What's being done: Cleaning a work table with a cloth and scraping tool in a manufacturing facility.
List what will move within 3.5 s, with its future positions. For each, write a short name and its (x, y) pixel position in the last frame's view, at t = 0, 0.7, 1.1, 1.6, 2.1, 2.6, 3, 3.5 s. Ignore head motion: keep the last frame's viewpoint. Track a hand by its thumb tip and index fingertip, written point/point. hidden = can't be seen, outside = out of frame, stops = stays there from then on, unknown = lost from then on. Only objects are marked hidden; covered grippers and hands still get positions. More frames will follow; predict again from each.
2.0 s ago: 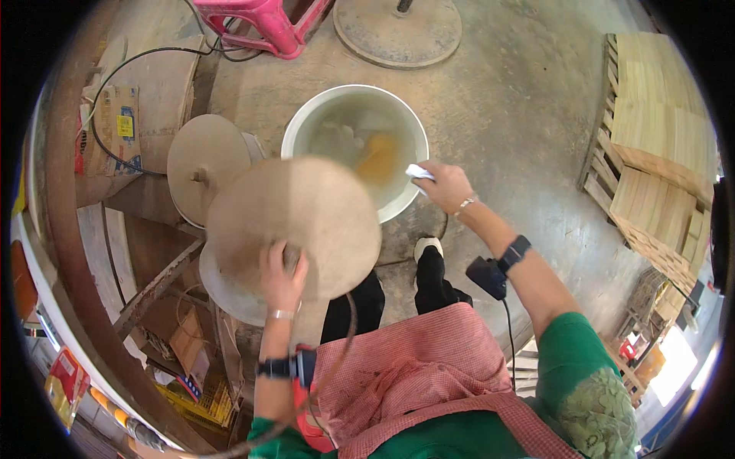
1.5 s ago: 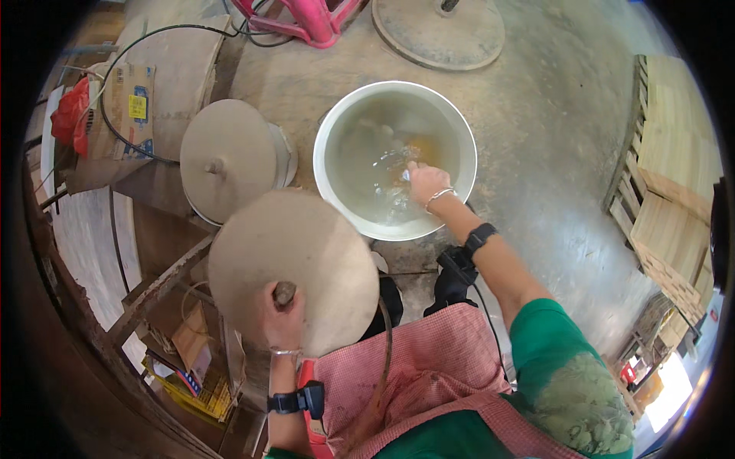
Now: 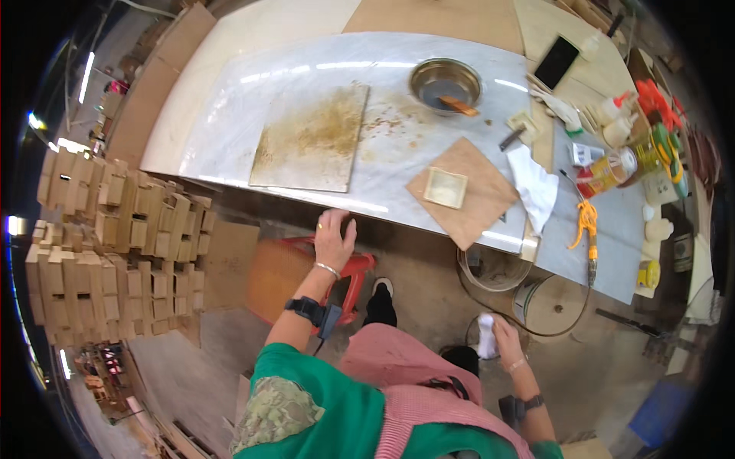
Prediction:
white cloth: (486, 335) (361, 112) (336, 124) (340, 129) (302, 134) (310, 131) (315, 133) (307, 179)
left hand: (350, 223)/(344, 214) (273, 187)/(264, 176) (272, 191)/(264, 179) (271, 193)/(262, 182) (263, 204)/(258, 186) (241, 210)/(237, 196) (244, 204)/(241, 192) (250, 202)/(248, 188)
right hand: (490, 324)/(483, 318) (358, 132)/(358, 129) (344, 129)/(342, 128) (345, 127)/(341, 119) (304, 145)/(299, 138) (304, 135)/(306, 134) (315, 136)/(316, 134) (317, 163)/(319, 161)

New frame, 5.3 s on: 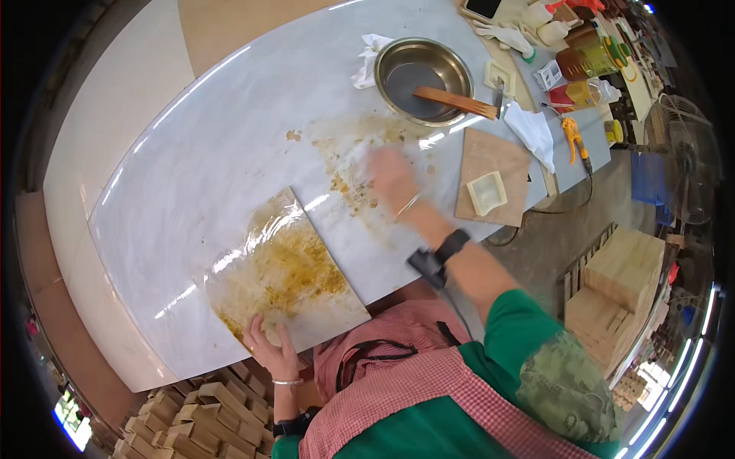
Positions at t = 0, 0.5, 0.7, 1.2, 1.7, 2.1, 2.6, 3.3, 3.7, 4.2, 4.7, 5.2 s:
white cloth: (367, 161) (398, 184) (413, 165) (355, 175) (382, 192) (350, 200) (331, 164) (388, 218) (418, 193) (395, 108) (325, 145) (350, 184)
white cloth: (369, 60) (369, 60) (369, 60) (378, 46) (360, 189) (359, 259) (361, 264) stops
steel bowl with wooden brush: (424, 80) (421, 81) (434, 72) (445, 54) stops
left hand: (280, 324)/(261, 316) (393, 124)/(391, 127) (411, 105)/(408, 112) (379, 78)/(374, 66) (369, 223)/(367, 198) (375, 280)/(375, 267) (366, 289)/(367, 267) stops
right hand: (393, 166)/(391, 158) (409, 186)/(405, 170) (422, 167)/(420, 151) (366, 194)/(361, 184) (392, 186)/(384, 170) (366, 211)/(353, 192) (348, 181)/(337, 167) (397, 207)/(400, 199) (425, 195)/(425, 176) (388, 128)/(388, 120) (336, 155)/(340, 149) (363, 180)/(356, 168)

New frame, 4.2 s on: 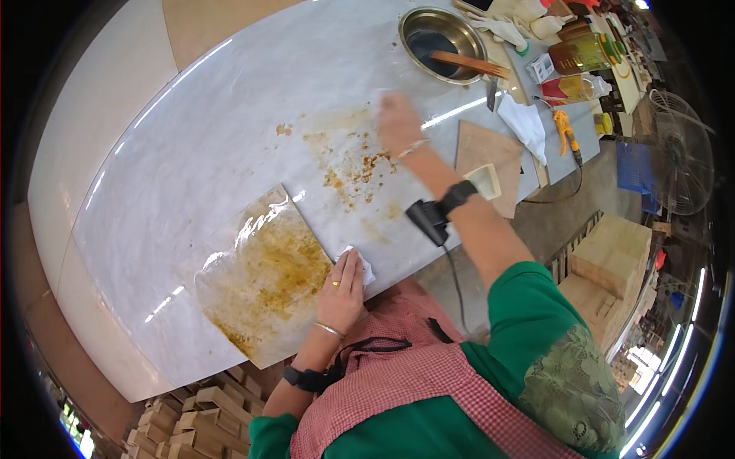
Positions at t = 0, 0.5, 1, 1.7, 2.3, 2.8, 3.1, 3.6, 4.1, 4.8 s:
white cloth: (384, 101) (311, 141) (336, 180) (298, 164) (271, 111) (337, 175) (392, 117) (284, 241) (299, 328) (209, 268)
white cloth: (359, 266) (355, 264) (354, 266) (352, 264) (358, 260) (355, 260) (363, 274) (295, 344) (295, 345) (297, 372)
left hand: (356, 284)/(355, 260) (357, 284)/(355, 261) (359, 287)/(356, 262) (360, 286)/(356, 260) (365, 281)/(362, 258) (361, 279)/(357, 258) (362, 293)/(359, 276) (302, 353)/(294, 343) (302, 352)/(295, 342) (304, 376)/(293, 370)
right hand: (377, 122)/(376, 113) (324, 150)/(327, 145) (352, 175)/(344, 164) (312, 160)/(297, 145) (295, 127)/(283, 114) (356, 184)/(355, 178) (386, 142)/(390, 139) (299, 253)/(292, 243) (304, 315)/(305, 304) (234, 270)/(224, 265)

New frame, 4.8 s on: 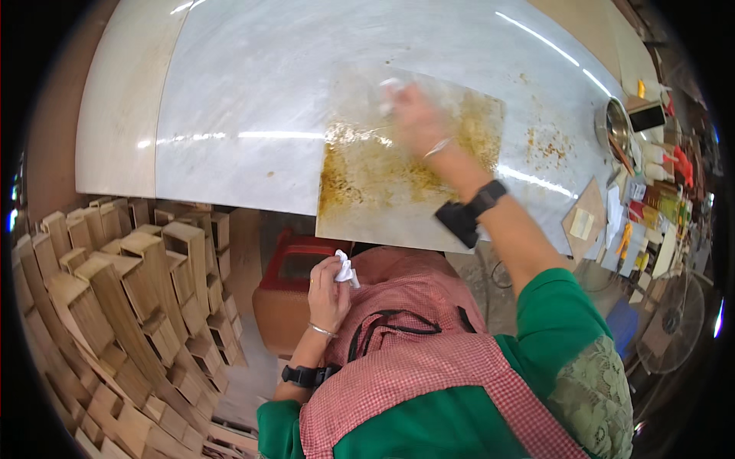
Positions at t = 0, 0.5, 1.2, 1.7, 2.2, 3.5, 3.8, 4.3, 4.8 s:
white cloth: (389, 94) (317, 133) (427, 150) (439, 187) stops
white cloth: (346, 270) (336, 279) (325, 265) (410, 238) (428, 234) (363, 227) (363, 228) hidden hidden
dark metal scraper blade: (609, 173) (609, 173) (609, 173) (609, 173) (595, 169) (474, 110) (477, 124) (479, 148) (485, 137)
left hand: (342, 281)/(340, 266) (334, 286)/(328, 274) (325, 270)/(321, 256) (403, 237)/(409, 219) (429, 237)/(426, 223) (386, 229)/(360, 220) (386, 230)/(361, 221) (385, 226)/(363, 218) (465, 142)/(463, 128)
right hand: (394, 122)/(386, 109) (332, 161)/(330, 153) (408, 174)/(403, 156) (578, 175)/(574, 174) (590, 171)/(590, 176) (481, 135)/(479, 129) (484, 147)/(482, 140) (488, 167)/(487, 160) (481, 149)/(489, 146)

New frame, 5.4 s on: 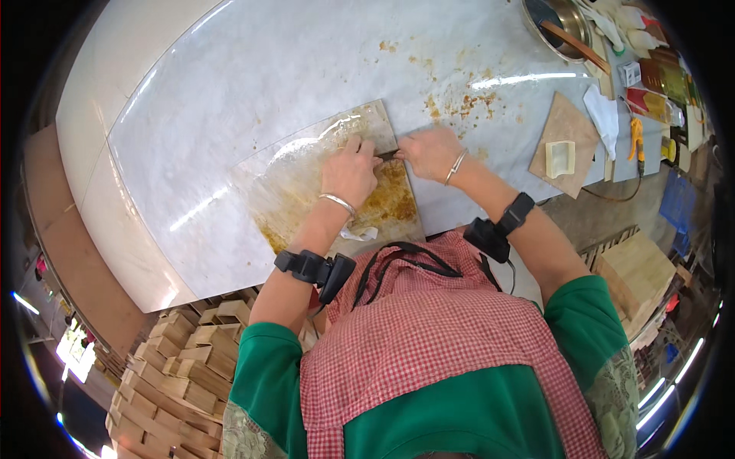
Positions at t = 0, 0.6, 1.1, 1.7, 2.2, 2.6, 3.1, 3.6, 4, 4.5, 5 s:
white cloth: (359, 233) (359, 233) (359, 233) (359, 233) (359, 233) (359, 233) (359, 233) (359, 233) (359, 233) (323, 226) (321, 268)
dark metal scraper blade: (388, 155) (391, 165) (396, 140) (402, 166) (395, 171) (396, 185) (384, 157) (401, 193) (405, 196) (390, 169) (366, 175)
left hand: (375, 158)/(365, 152) (376, 162)/(368, 155) (381, 141)/(375, 131) (383, 155)/(381, 144) (376, 164)/(379, 149) (380, 179)/(374, 168) (376, 171)/(368, 167) (390, 190)/(380, 191) (395, 193)/(387, 188) (370, 220)/(351, 207) (344, 265)/(335, 261)
right hand: (397, 151)/(408, 147) (403, 161)/(409, 158) (405, 149)/(415, 152) (408, 170)/(413, 170) (404, 179)/(405, 177) (404, 185)/(412, 184) (400, 154)/(411, 151) (411, 182)/(427, 173) (422, 189)/(434, 184) (407, 171)/(412, 163) (364, 165)/(377, 163)

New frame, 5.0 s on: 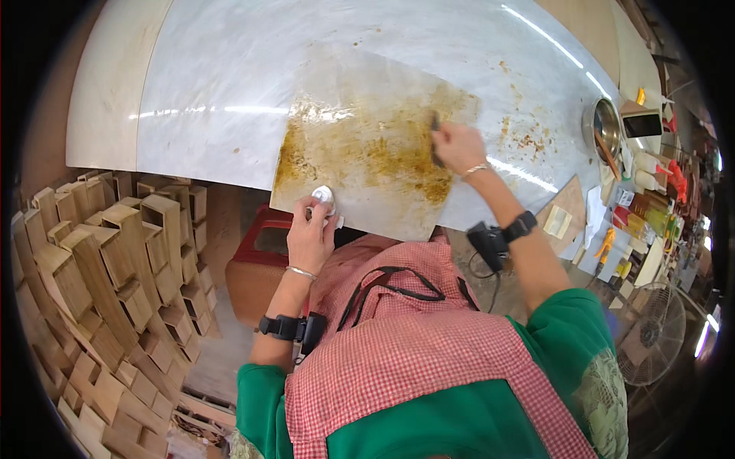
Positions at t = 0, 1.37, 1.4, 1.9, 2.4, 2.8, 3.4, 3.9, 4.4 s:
white cloth: (324, 200) (304, 205) (304, 205) (298, 205) (292, 206) (292, 203) (287, 208) (288, 209) (262, 243)
dark metal scraper blade: (435, 138) (395, 147) (400, 152) (379, 144) (314, 111) (279, 133) (326, 117) (321, 129) (356, 173)
left hand: (339, 215)/(335, 204) (338, 214)/(336, 205) (338, 215)/(335, 206) (340, 217)/(336, 206) (344, 215)/(340, 206) (344, 215)/(340, 203) (346, 218)/(341, 205) (345, 217)/(341, 208) (294, 208)/(297, 212)
right hand: (423, 133)/(431, 142) (395, 146)/(406, 155) (396, 149)/(407, 157) (364, 145)/(378, 153) (322, 119)/(337, 125) (295, 144)/(307, 143) (329, 130)/(341, 130) (331, 139)/(345, 138) (346, 167)/(363, 171)

